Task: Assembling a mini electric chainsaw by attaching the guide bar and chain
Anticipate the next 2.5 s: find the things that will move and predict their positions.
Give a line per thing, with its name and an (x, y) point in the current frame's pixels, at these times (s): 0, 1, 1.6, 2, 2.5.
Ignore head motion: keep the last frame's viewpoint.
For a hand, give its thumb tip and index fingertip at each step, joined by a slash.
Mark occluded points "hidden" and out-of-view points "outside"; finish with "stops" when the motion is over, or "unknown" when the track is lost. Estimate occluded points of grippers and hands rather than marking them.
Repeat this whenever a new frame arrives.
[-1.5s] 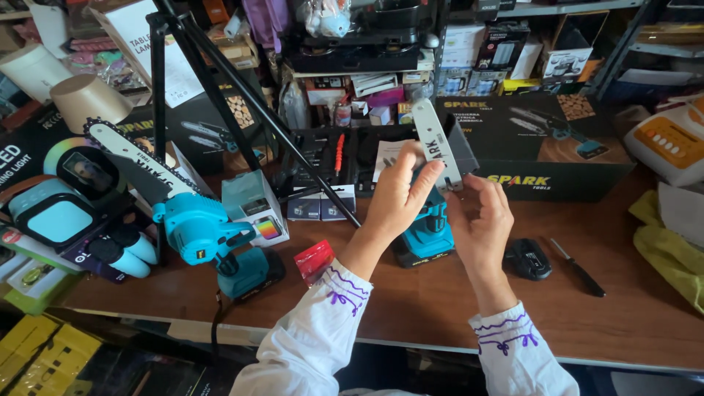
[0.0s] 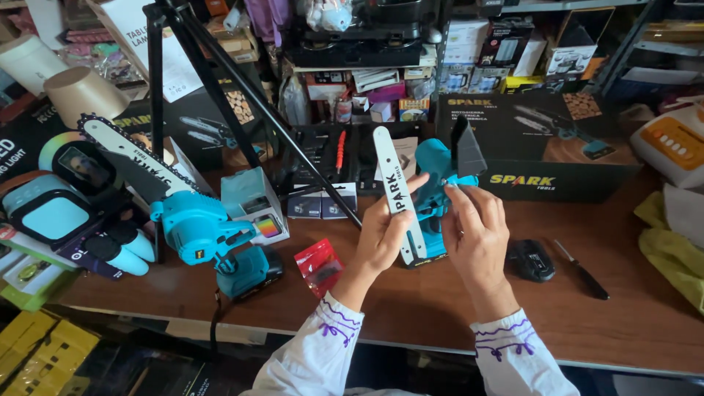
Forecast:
silver SPARK guide bar: (398, 196) (393, 289) (394, 302) stops
left hand: (410, 216)/(425, 185) (396, 297)/(381, 305) (448, 210)/(429, 156) (448, 199)/(452, 165) (452, 202)/(448, 166)
right hand: (455, 205)/(447, 186) (437, 213)/(469, 195) (441, 205)/(467, 188) (460, 198)/(460, 194) (465, 196)/(469, 191)

